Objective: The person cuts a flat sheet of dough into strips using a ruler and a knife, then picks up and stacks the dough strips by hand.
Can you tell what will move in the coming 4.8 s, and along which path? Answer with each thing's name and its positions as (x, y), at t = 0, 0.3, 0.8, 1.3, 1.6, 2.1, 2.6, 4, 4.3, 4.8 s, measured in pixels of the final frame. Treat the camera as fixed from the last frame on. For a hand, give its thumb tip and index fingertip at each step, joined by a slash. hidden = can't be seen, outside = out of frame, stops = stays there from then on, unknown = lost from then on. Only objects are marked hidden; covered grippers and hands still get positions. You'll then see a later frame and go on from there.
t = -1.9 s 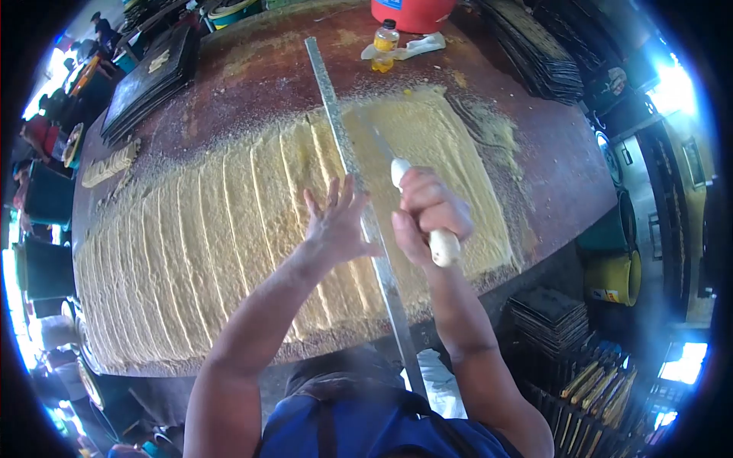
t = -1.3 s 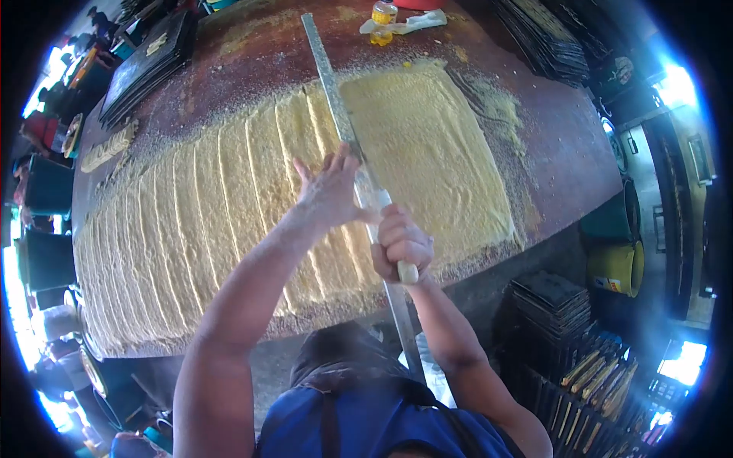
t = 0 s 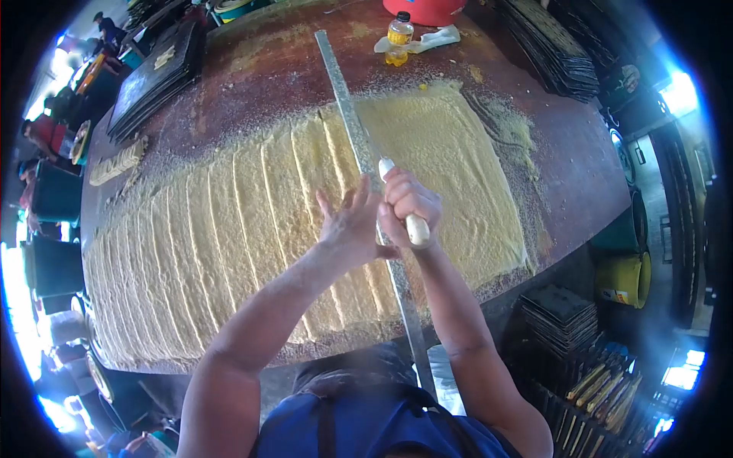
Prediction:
long metal ruler: (381, 223) (384, 230) (401, 293) (412, 316) (425, 313) (431, 303) (433, 307) (441, 292) (429, 268) (428, 241)
white-handled knife: (387, 171) (401, 232) (456, 420) (440, 416) (456, 418) (461, 410) (464, 411) (471, 396) (523, 394) (527, 218)
left hand: (396, 260)/(379, 189) (389, 261)/(376, 187) (396, 260)/(379, 194) (407, 240)/(380, 196) (419, 233)/(397, 192) (424, 232)/(404, 188) (427, 233)/(403, 190) (437, 229)/(411, 175) (433, 240)/(410, 178) (432, 248)/(413, 179)
right hand: (383, 200)/(401, 214) (391, 275)/(411, 285) (448, 448)/(459, 454) (424, 427)/(442, 397) (437, 425)/(451, 397) (442, 418)/(455, 389) (444, 420)/(458, 390) (451, 399)/(464, 375) (507, 389)/(523, 382) (520, 268)/(533, 264)

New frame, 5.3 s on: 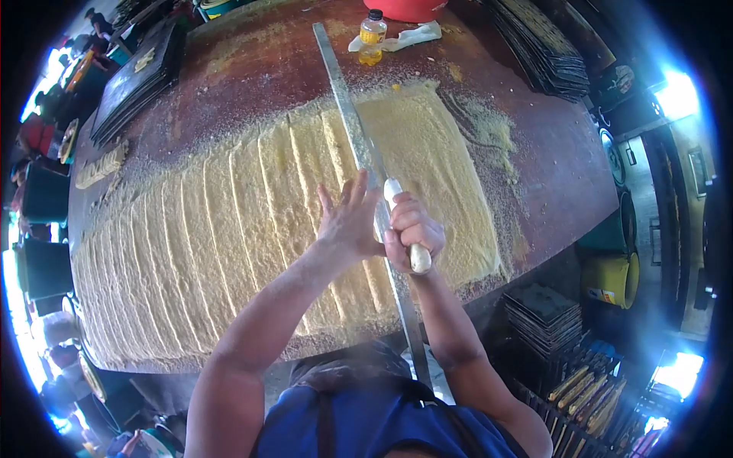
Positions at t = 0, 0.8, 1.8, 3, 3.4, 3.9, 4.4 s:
long metal ruler: (381, 218) (398, 288) (380, 226) (408, 310) (432, 318) (416, 286) (429, 305)
white-handled knife: (393, 190) (459, 429) (394, 200) (438, 413) (459, 418) stops
left hand: (392, 257)/(376, 187) (390, 255)/(376, 186) (385, 253)/(374, 184) (399, 232)/(377, 192) (423, 242)/(401, 199) (423, 235)/(404, 196) (410, 228)/(398, 186)
right hand: (384, 229)/(405, 242) (455, 457)/outside (384, 234)/(401, 246) (423, 422)/(438, 399) (439, 424)/(455, 404) unknown

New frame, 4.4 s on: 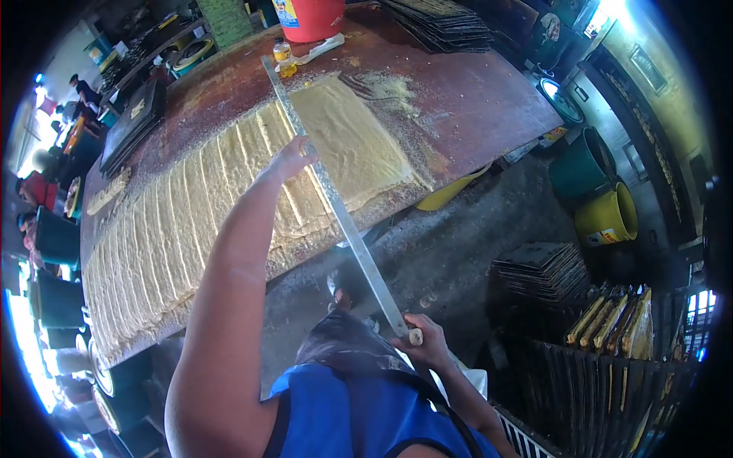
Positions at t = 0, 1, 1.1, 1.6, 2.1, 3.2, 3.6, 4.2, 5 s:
long metal ruler: (338, 206) (347, 200) (347, 199) (345, 194) (335, 176) (335, 178) (347, 201) (321, 149) (328, 164)
white-handled knife: (415, 337) (423, 323) (424, 322) (431, 311) (400, 101) (355, 180) (421, 291) (304, 92) (360, 200)
left hand: (317, 159)/(305, 136) (339, 154)/(316, 130) (339, 154)/(316, 130) (338, 152)/(313, 129) (333, 171)/(314, 129) stops
right hand: (392, 348)/(403, 317) (400, 329)/(410, 303) (401, 329)/(410, 303) (406, 319)/(417, 292) (438, 136)/(444, 124) (358, 208)/(372, 214) (427, 328)/(443, 336) (306, 106)/(318, 109) (364, 232)/(379, 236)

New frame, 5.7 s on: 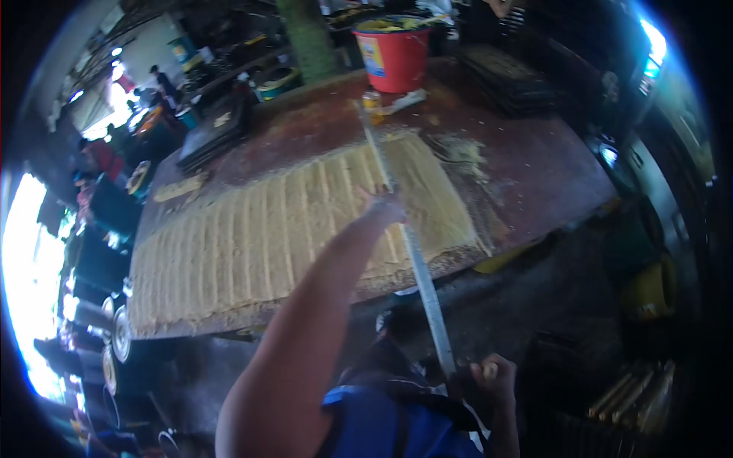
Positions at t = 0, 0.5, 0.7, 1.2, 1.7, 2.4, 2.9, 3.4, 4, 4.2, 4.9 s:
long metal ruler: (413, 250) (396, 196) (390, 178) (386, 166) (398, 186) (413, 212) (427, 232) (426, 233) (429, 234) (433, 235) (439, 233)
white-handled knife: (490, 370) (444, 314) (448, 304) hidden hidden (464, 309) (466, 316) (466, 315) (464, 308) (471, 305) (471, 304)
small bottle of yellow liquid: (372, 105) (372, 105) (372, 105) (350, 89) (311, 117) stops
left hand: (407, 225)/(398, 188) (385, 124)/(371, 113) (381, 100)/(357, 87) (360, 84)/(343, 77) (316, 113)/(296, 107) (410, 185)/(391, 164) (420, 198)/(405, 175) (420, 198)/(404, 176) (422, 199)/(405, 174) (429, 197)/(412, 170) unknown
right hand: (474, 368)/(484, 371) (424, 320)/(440, 303) (423, 303)/(436, 289) (430, 292)/(438, 288) (438, 322)/(441, 315) (440, 317)/(448, 287) (442, 324)/(453, 295) (443, 323)/(452, 294) (447, 309)/(458, 289) (455, 306)/(462, 292) (454, 306)/(464, 286)

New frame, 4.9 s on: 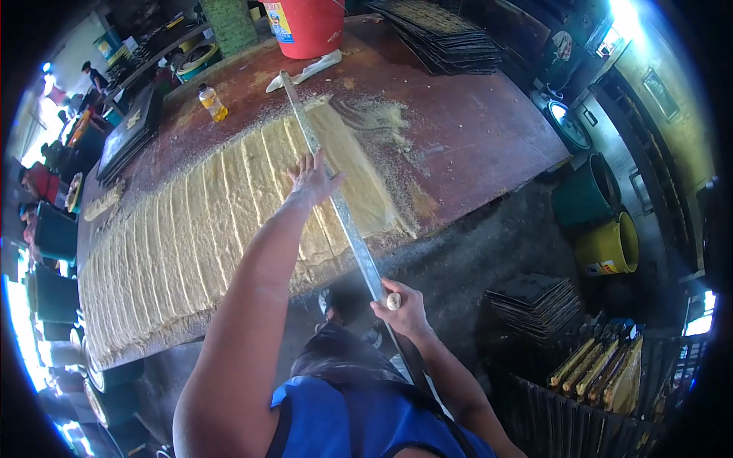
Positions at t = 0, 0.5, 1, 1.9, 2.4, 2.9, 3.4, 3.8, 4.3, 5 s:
long metal ruler: (347, 222) (343, 213) (327, 177) (342, 211) (346, 218) (330, 181) (333, 187) (348, 223) (351, 234) (370, 228)
white-handled knife: (393, 301) (489, 199) (328, 109) (378, 262) (431, 306) (312, 118) (338, 183) (403, 319) (410, 349) (429, 335)
right hand: (373, 306)/(383, 280) (509, 241)/(521, 213) (328, 123)/(341, 132) (378, 299)/(392, 309) (441, 354)/(456, 359) (312, 134)/(322, 136) (339, 210)/(349, 216) (400, 357)/(412, 366) (398, 355)/(408, 340) (408, 346)/(417, 314)

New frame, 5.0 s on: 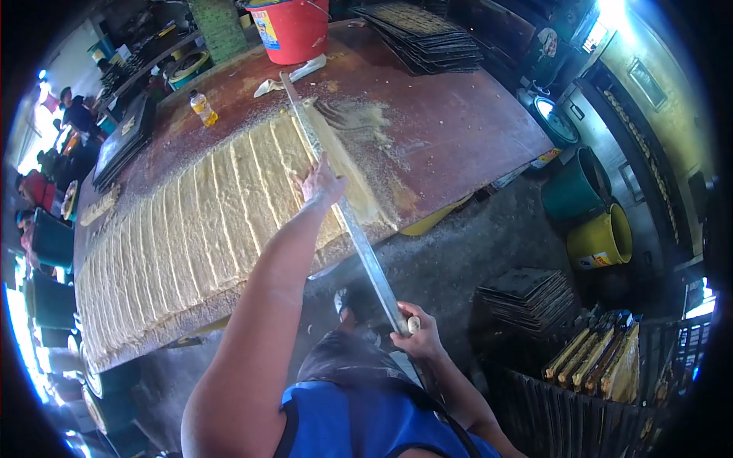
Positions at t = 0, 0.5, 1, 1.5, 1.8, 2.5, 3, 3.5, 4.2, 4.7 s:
long metal ruler: (350, 220) (349, 217) (350, 216) (357, 213) (358, 209) (359, 209) (355, 205) (341, 173) (344, 181) (360, 215)
white-handled knife: (412, 324) (414, 322) (412, 319) (424, 314) (420, 314) (422, 308) (493, 215) (351, 110) (356, 167) (435, 289)
right hand: (392, 336)/(399, 303) (394, 333)/(403, 301) (392, 326)/(403, 300) (404, 315)/(409, 294) (400, 319)/(409, 292) (400, 314)/(409, 289) (491, 230)/(506, 226) (355, 123)/(367, 129) (355, 191)/(368, 197) (443, 326)/(458, 333)

